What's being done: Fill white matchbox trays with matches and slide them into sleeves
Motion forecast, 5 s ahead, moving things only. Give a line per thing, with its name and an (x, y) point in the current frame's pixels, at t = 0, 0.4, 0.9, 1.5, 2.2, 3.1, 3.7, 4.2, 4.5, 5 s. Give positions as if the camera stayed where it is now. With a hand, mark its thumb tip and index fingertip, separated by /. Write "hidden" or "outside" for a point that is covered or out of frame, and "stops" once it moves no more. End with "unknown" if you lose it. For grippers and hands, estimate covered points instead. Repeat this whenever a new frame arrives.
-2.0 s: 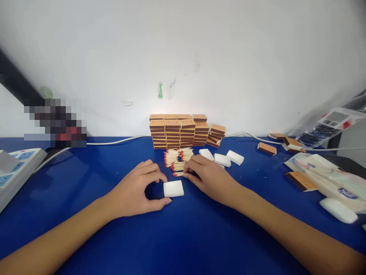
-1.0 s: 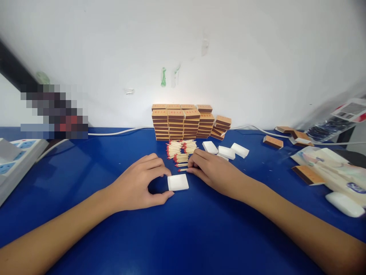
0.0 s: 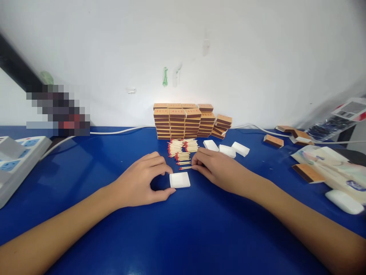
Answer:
red-tipped match: (186, 168) (186, 168) (187, 168) (181, 173) (181, 184) stops
right hand: (196, 165)/(197, 169) (193, 166)/(194, 169) (192, 165)/(193, 168) (188, 168)/(190, 171) (191, 165)/(189, 164) (188, 166)/(187, 167) (190, 166)/(193, 167) (193, 167)/(196, 170) (191, 167)/(194, 167) (193, 162)/(195, 164)

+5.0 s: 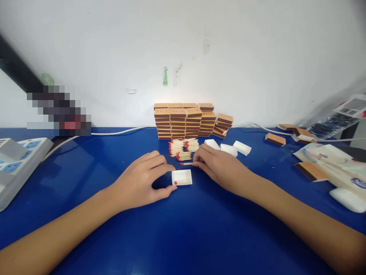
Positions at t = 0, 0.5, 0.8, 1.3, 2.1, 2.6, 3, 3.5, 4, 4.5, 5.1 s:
red-tipped match: (188, 163) (181, 175) (181, 176) (183, 181) hidden hidden hidden hidden hidden hidden hidden
red-tipped match: (186, 164) (186, 164) (186, 164) (186, 164) (187, 165) (181, 174) (181, 179) (182, 180) hidden hidden hidden
right hand: (195, 162)/(197, 163) (189, 169)/(192, 172) (188, 172)/(192, 175) (193, 164)/(192, 162) (192, 164)/(193, 165) (189, 170)/(190, 173) (189, 174)/(189, 177) (191, 163)/(189, 164) (192, 162)/(190, 163) (192, 163)/(193, 164) (190, 165)/(191, 165)

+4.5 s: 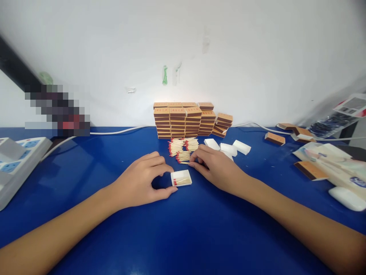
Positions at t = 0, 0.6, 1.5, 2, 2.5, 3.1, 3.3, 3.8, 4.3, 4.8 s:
red-tipped match: (185, 163) (184, 163) (180, 175) (181, 179) hidden hidden hidden hidden hidden hidden
red-tipped match: hidden hidden hidden hidden (185, 165) (186, 168) (185, 167) (186, 169) (185, 165) (182, 179)
right hand: (191, 162)/(193, 164) (189, 164)/(191, 165) (189, 171)/(191, 174) (194, 162)/(189, 161) (193, 164)/(193, 165) (192, 167)/(192, 168) (192, 166)/(192, 169) (191, 167)/(192, 170) (191, 165)/(193, 166) (190, 166)/(188, 164)

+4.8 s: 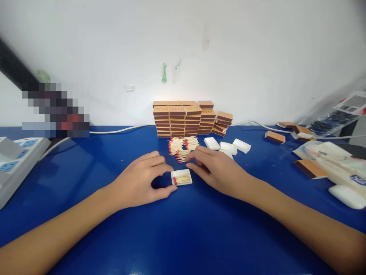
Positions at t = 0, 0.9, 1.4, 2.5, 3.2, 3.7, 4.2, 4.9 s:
red-tipped match: hidden (184, 162) (184, 164) (186, 166) (182, 178) hidden hidden hidden
red-tipped match: hidden hidden hidden (184, 163) (184, 163) (184, 165) (181, 177) hidden
right hand: (190, 165)/(187, 163) (191, 162)/(190, 163) (192, 162)/(192, 164) (192, 165)/(194, 166) (191, 164)/(192, 164) (191, 164)/(192, 164) (189, 175)/(190, 177) (189, 162)/(187, 159)

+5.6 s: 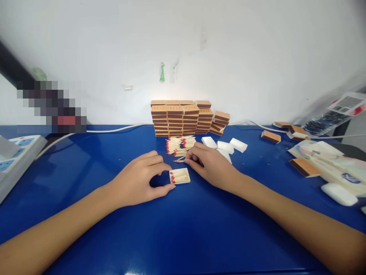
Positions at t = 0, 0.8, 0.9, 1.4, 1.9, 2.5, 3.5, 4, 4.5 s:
red-tipped match: (180, 161) (182, 163) (182, 163) (183, 161) (179, 175) hidden hidden hidden hidden
right hand: (188, 159)/(188, 161) (188, 161)/(191, 162) (188, 161)/(190, 160) (190, 159)/(192, 161) (189, 160)/(182, 158) (188, 161)/(190, 163) (188, 161)/(183, 158) stops

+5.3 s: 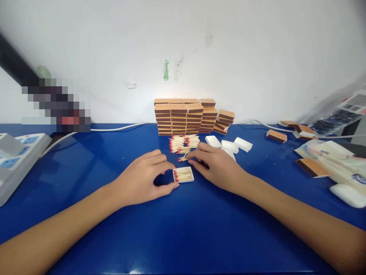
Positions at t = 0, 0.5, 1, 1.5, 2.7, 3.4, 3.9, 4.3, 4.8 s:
red-tipped match: (185, 160) (189, 162) (195, 162) (182, 172) hidden hidden hidden hidden hidden
red-tipped match: (186, 155) (186, 155) (186, 155) hidden (191, 163) hidden hidden hidden hidden
red-tipped match: hidden (183, 158) (183, 158) (183, 158) (183, 158) (182, 161) (181, 169) (182, 170) hidden
right hand: (192, 160)/(187, 160) (192, 160)/(194, 162) (199, 158)/(203, 161) (187, 169)/(189, 172) (195, 160)/(193, 161) (186, 160)/(188, 161) (188, 166)/(190, 168) (190, 166)/(188, 169) (189, 162)/(184, 164)

